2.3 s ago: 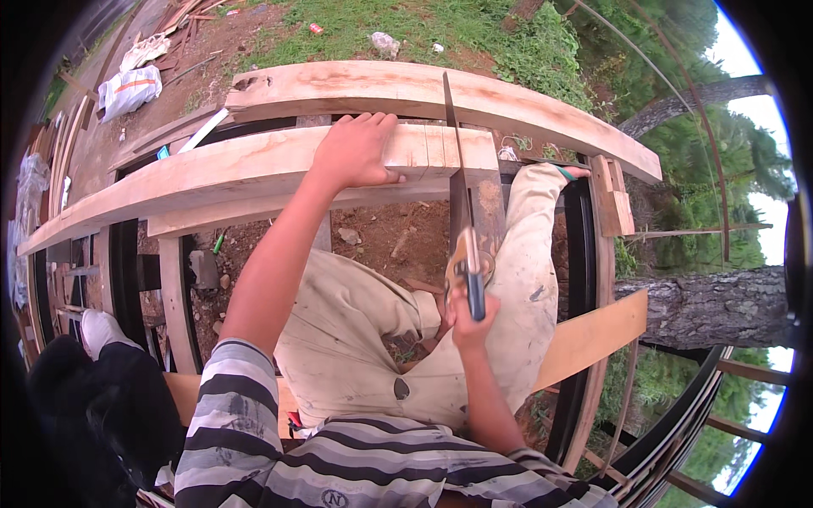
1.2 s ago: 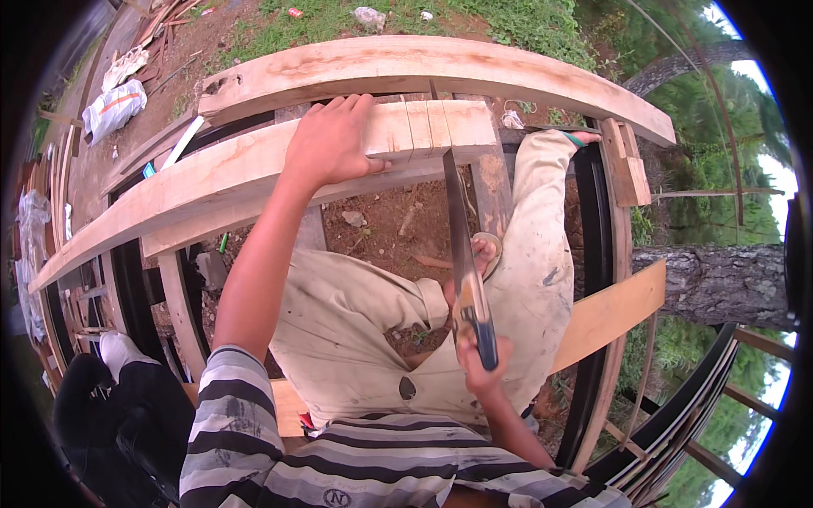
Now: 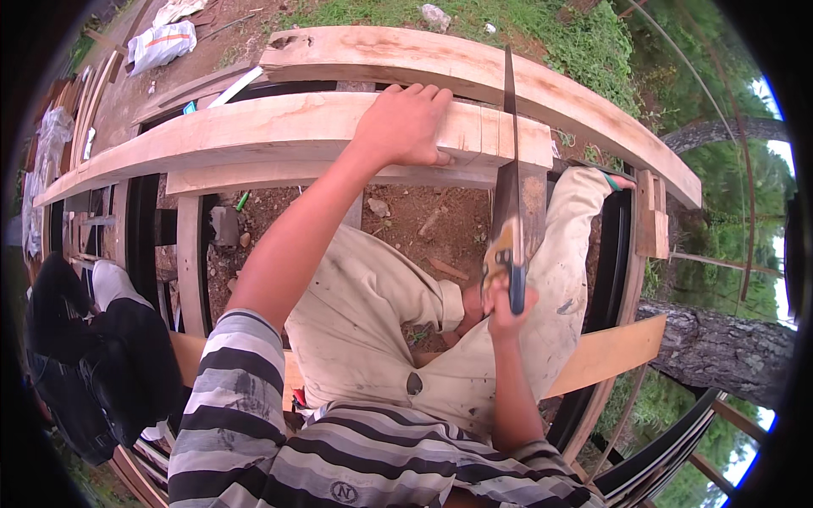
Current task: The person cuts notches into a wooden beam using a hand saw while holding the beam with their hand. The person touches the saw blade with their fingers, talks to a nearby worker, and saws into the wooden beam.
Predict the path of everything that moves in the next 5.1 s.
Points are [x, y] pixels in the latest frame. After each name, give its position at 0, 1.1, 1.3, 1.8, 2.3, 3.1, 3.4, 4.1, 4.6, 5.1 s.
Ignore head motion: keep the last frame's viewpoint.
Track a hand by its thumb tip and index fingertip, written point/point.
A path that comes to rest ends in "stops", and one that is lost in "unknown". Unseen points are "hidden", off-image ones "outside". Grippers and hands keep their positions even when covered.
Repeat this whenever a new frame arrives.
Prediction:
hand saw with tan and black handle: [509, 197] [507, 251] [520, 147] [527, 143] [501, 228] [493, 291] [522, 269] [513, 225] stops
left hand: [443, 155]/[433, 102] [442, 156]/[436, 101] [450, 159]/[445, 105] [454, 156]/[448, 104] [445, 156]/[437, 103] [435, 154]/[428, 91] [435, 151]/[427, 88] [432, 149]/[423, 84] [460, 145]/[446, 88] [504, 147]/[486, 96]
right hand: [491, 290]/[494, 295] [493, 334]/[498, 338] [508, 233]/[513, 251] [512, 229]/[516, 237] [475, 317]/[480, 326] [463, 391]/[468, 399] [485, 375]/[487, 382] [484, 318]/[487, 317] [483, 317]/[483, 316] [481, 324]/[482, 318]

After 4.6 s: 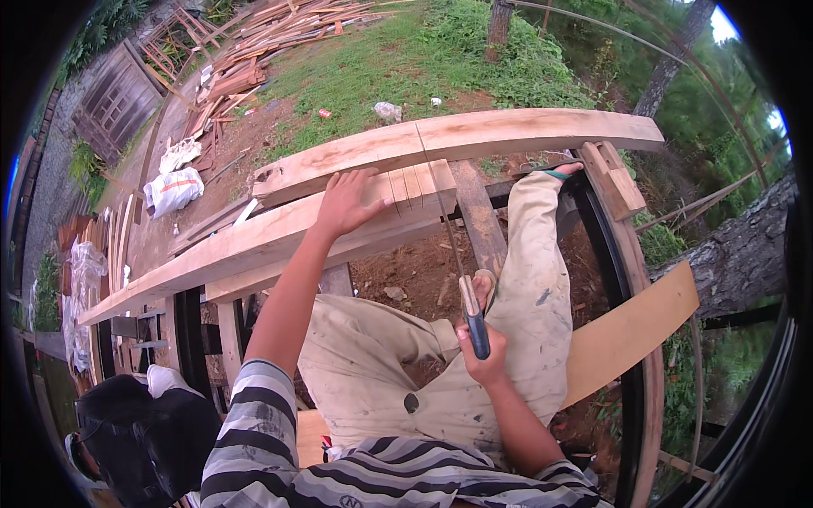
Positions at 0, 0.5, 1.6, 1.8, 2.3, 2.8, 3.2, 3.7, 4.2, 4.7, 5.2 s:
hand saw with tan and black handle: [453, 246] [452, 247] [454, 248] [453, 249] [424, 241] [451, 246] [457, 237] [450, 246] [456, 244] stops
left hand: [394, 205]/[374, 169] [430, 191]/[403, 162] [399, 181]/[386, 155] [401, 180]/[390, 155] [410, 185]/[389, 158] [439, 190]/[409, 162] [447, 189]/[419, 159] stops
right hand: [461, 330]/[463, 331] [457, 334]/[459, 331] [444, 326]/[460, 319] [445, 326]/[460, 319] [454, 325]/[478, 299] [483, 310]/[489, 284] [489, 305]/[491, 281] [477, 310]/[484, 285] [488, 306]/[489, 280] stops

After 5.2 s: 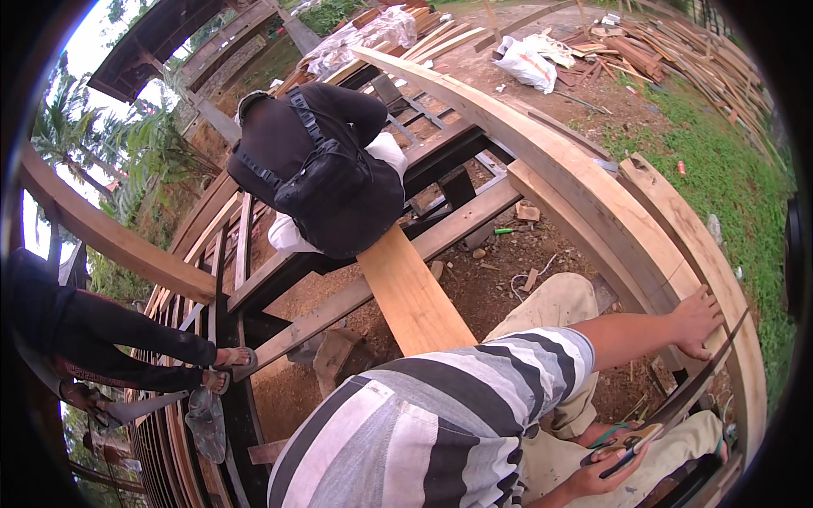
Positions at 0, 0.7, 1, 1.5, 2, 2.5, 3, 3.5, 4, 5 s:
hand saw with tan and black handle: [677, 400] [674, 406] [657, 422] [667, 417] [655, 421] [681, 405] [674, 406] [662, 416] [657, 421] [712, 367]
left hand: [706, 359]/[717, 316] [706, 362]/[715, 321] [702, 356]/[716, 312] [687, 354]/[709, 305] [703, 354]/[706, 304] stops
right hand: [627, 452]/[645, 442] [617, 454]/[640, 446] [592, 472]/[617, 464] [601, 470]/[625, 460] [585, 473]/[610, 464] [624, 458]/[646, 447] [621, 454]/[645, 444] [606, 463]/[630, 453] [600, 469]/[623, 458] [673, 410]/[693, 398]

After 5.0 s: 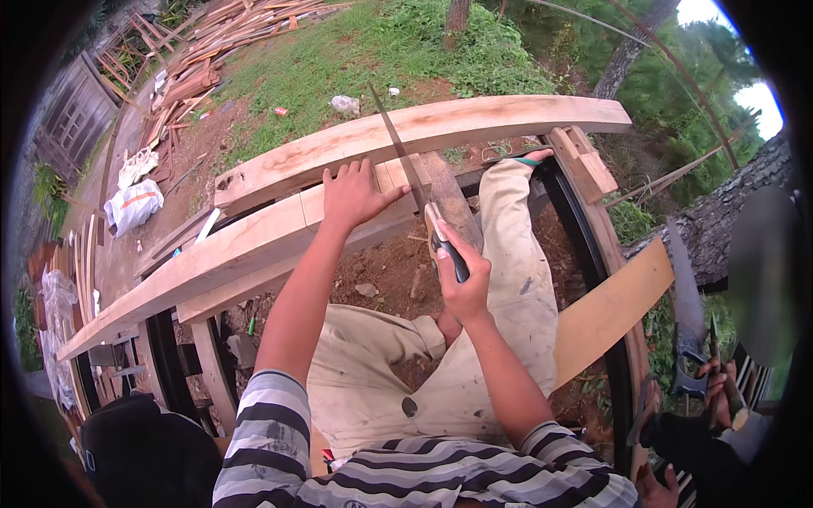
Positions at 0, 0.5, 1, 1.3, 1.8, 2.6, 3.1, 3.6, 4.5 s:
hand saw with tan and black handle: [418, 190] [423, 189] [429, 185] [430, 186] [436, 214] [427, 189] [420, 171] [420, 167] [512, 258]
left hand: [409, 190]/[364, 166] [397, 186]/[359, 156] [383, 182]/[353, 157] [376, 181]/[352, 148] [377, 180]/[356, 153] [380, 201]/[353, 162] [385, 207]/[346, 181] [388, 206]/[347, 179] [374, 202]/[338, 175]
right hand: [443, 251]/[442, 222] [431, 254]/[433, 223] [425, 255]/[430, 222] [423, 255]/[427, 224] [428, 280]/[434, 247] [432, 261]/[433, 234] [436, 233]/[437, 206] [435, 234]/[439, 206] [504, 299]/[520, 271]

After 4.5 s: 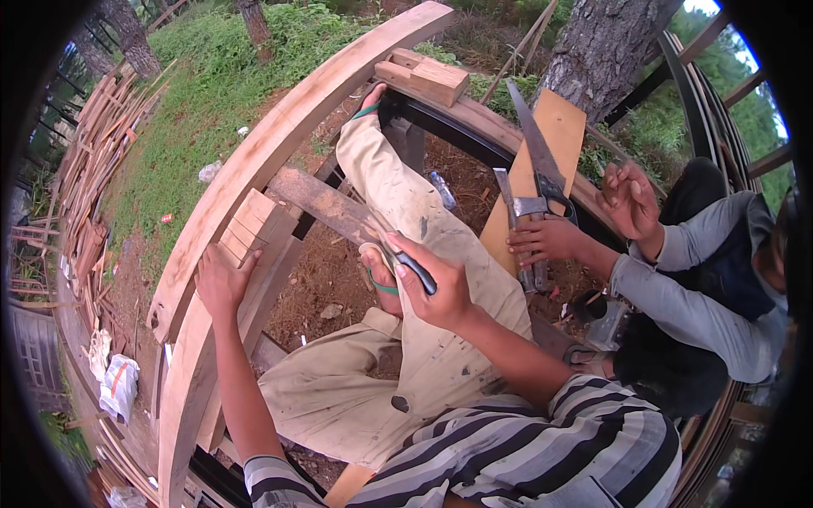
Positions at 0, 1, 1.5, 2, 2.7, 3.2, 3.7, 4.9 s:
hand saw with tan and black handle: [370, 229] [515, 157] stops
hand saw with all-black handle: [541, 159] [541, 159] [541, 159] [540, 155] [538, 154] [548, 126] [403, 172] [346, 278]
right hand: [398, 265]/[394, 230] [488, 201]/[496, 177] [492, 200]/[502, 175] [531, 201]/[535, 181] [564, 224]/[560, 200] [546, 159]/[565, 136] [523, 232]/[500, 234] [421, 354]/[411, 309]

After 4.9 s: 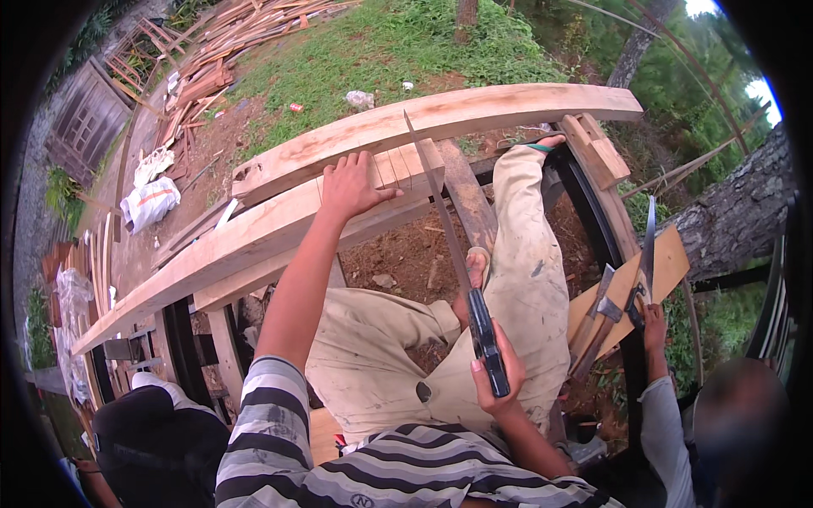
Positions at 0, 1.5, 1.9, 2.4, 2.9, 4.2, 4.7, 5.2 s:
hand saw with all-black handle: [457, 260] [464, 244] [450, 249] [449, 239] [440, 214] [445, 249] [467, 281] [477, 269]
right hand: [477, 361]/[495, 321] [479, 332]/[495, 290] [478, 351]/[492, 312] [478, 342]/[493, 304] [476, 330]/[490, 287] [470, 319]/[483, 278] [482, 348]/[499, 307] [488, 361]/[504, 322]

